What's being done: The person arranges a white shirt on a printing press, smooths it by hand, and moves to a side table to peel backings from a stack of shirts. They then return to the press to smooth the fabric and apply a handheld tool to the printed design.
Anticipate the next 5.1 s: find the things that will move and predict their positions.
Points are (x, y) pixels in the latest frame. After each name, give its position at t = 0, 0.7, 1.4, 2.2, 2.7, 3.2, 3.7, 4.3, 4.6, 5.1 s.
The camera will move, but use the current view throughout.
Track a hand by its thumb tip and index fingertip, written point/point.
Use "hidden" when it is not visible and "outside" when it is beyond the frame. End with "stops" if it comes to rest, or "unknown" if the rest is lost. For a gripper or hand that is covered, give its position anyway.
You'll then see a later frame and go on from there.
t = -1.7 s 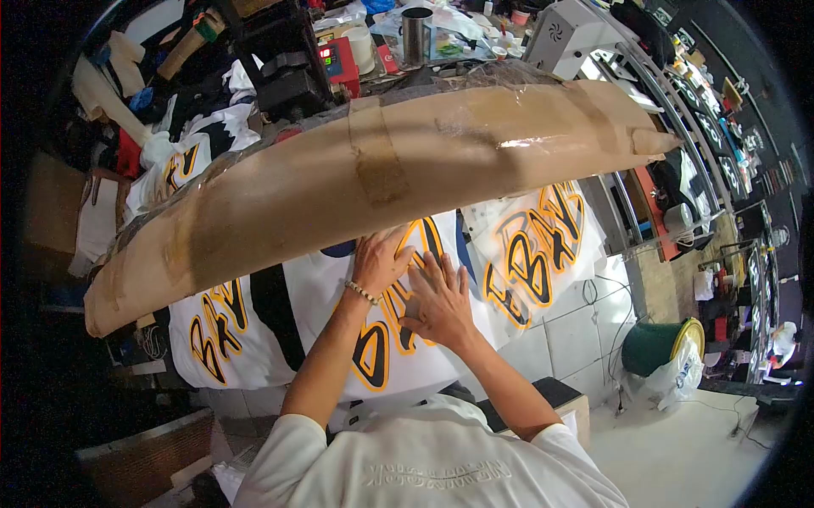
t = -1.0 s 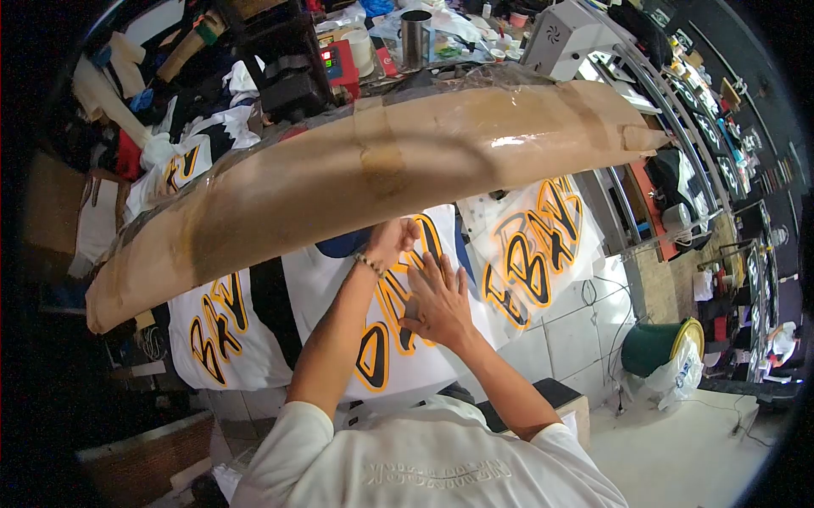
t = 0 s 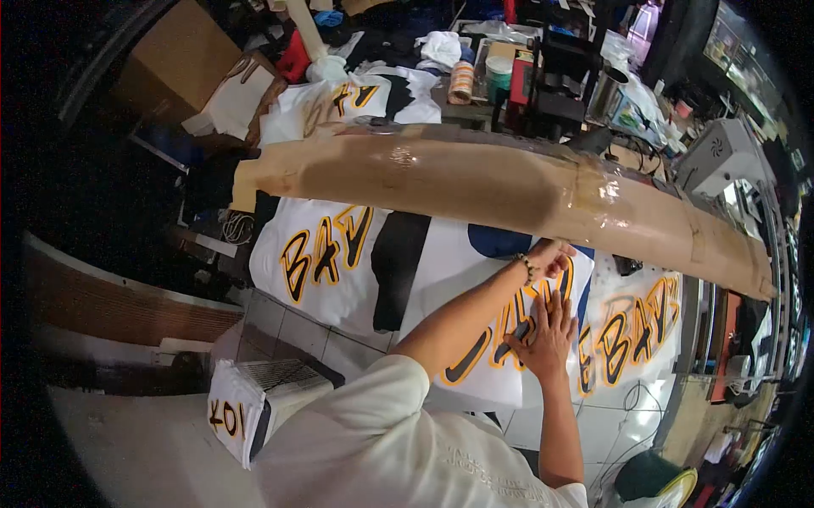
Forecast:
left hand: (567, 233)/(573, 254) (565, 226)/(568, 247) (558, 219)/(566, 241) (570, 227)/(567, 248) (567, 225)/(566, 248) (562, 221)/(573, 254) (562, 220)/(573, 252) (521, 313)/(524, 302) (502, 290)/(501, 279) (491, 252)/(511, 261)

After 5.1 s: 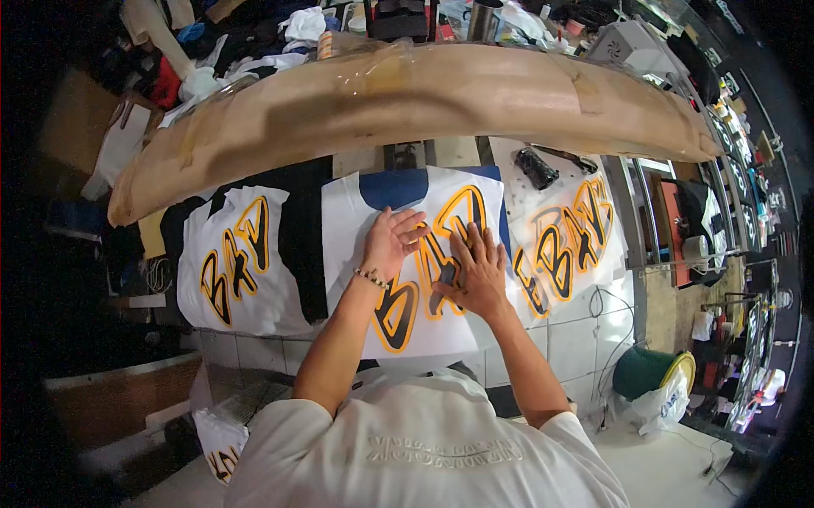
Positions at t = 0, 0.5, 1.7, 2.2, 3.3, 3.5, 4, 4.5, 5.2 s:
left hand: (388, 205)/(414, 208) (428, 281)/(425, 243) (372, 313)/(363, 283) (372, 312)/(363, 282) (372, 314)/(362, 280) (373, 314)/(362, 280) (374, 310)/(362, 281) (377, 293)/(362, 283) (402, 212)/(414, 208)

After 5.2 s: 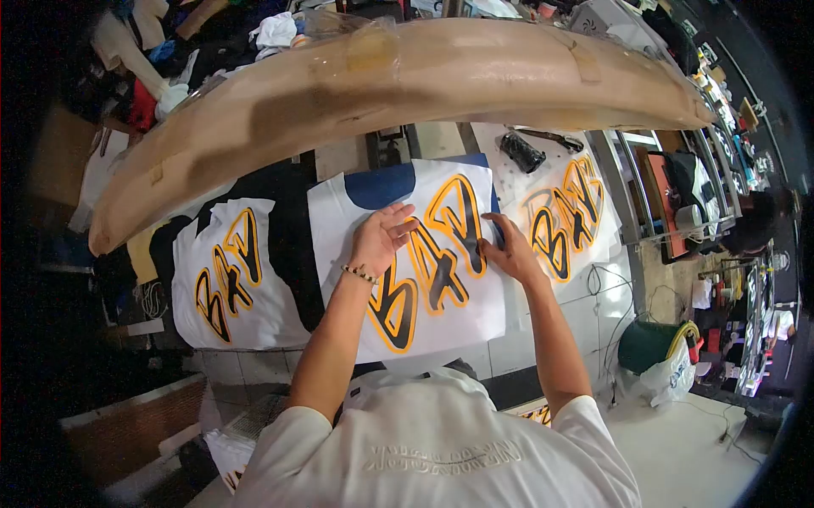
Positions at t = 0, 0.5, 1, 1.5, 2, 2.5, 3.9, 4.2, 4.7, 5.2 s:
left hand: (391, 209)/(402, 203) (409, 258)/(407, 235) (389, 284)/(374, 253) (389, 286)/(370, 255) (391, 286)/(372, 256) (393, 261)/(384, 242) (376, 195)/(404, 204) (402, 236)/(396, 224) (350, 294)/(338, 267) (351, 293)/(340, 267)

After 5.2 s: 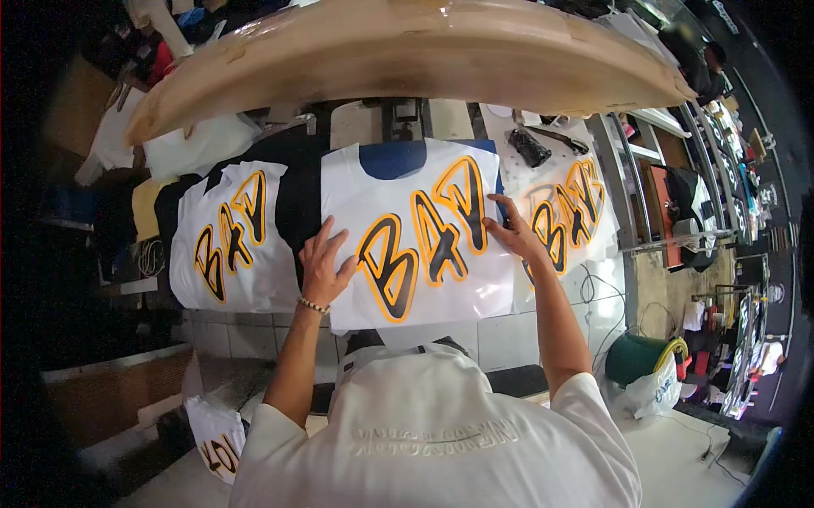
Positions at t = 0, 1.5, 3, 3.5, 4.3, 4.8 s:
clear transfer film with BAD lettering: (430, 237) (424, 241) hidden hidden (388, 224) (424, 240)
left hand: (352, 257)/(345, 230) (453, 125)/(469, 152) unknown

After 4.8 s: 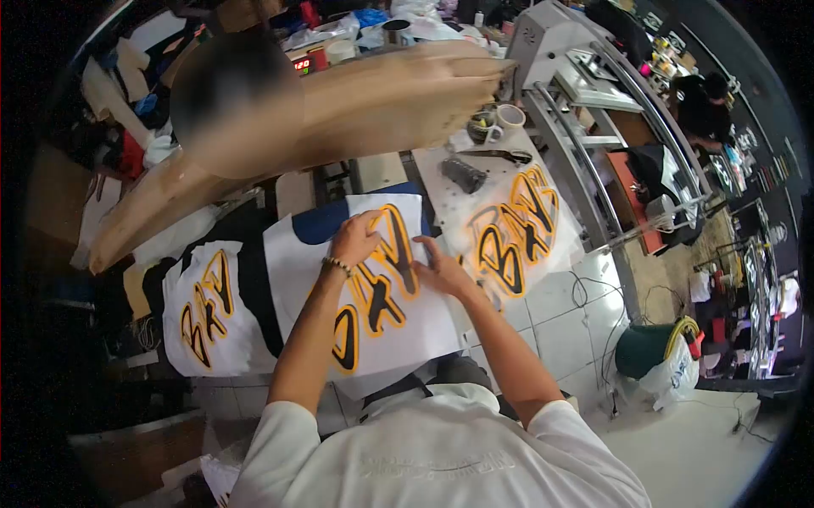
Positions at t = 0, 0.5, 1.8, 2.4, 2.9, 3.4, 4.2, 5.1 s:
heat press upper platen with handle: (312, 121) (312, 121) (312, 121) (312, 121) (299, 124) (315, 376) (340, 319) (280, 346)
left hand: (378, 230)/(379, 210) (369, 182)/(392, 198) (411, 245)/(415, 244) (197, 352)/(208, 347) (133, 111)/(133, 104) unknown
right hand: (411, 264)/(418, 239) (413, 263)/(418, 236) (414, 265)/(419, 235) (418, 258)/(428, 229) (464, 355)/(469, 355) (447, 395)/(449, 393) (347, 430)/(347, 417) (314, 470)/(357, 451)

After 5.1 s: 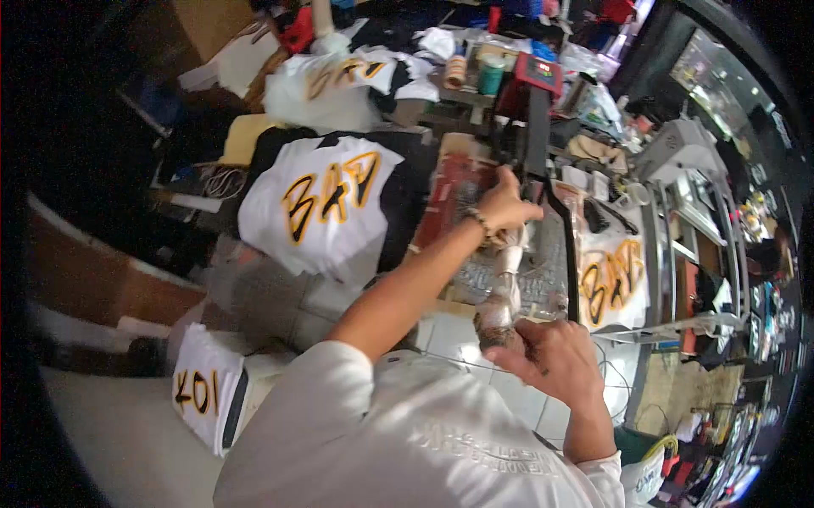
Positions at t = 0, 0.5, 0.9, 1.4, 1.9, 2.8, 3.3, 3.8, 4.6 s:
white sleeveless shirt panel: (474, 265) (474, 265) (474, 265) (487, 254) (494, 248) (508, 232) (542, 234) (639, 295) hidden
clear transfer film with BAD lettering: (504, 262) (504, 262) (504, 262) (512, 250) (518, 242) (528, 218) (561, 227) (644, 287) hidden
heat press upper platen with handle: (502, 235) (525, 187) (542, 148) (557, 109) (557, 109) (557, 109) (557, 109) (542, 157) (494, 239)

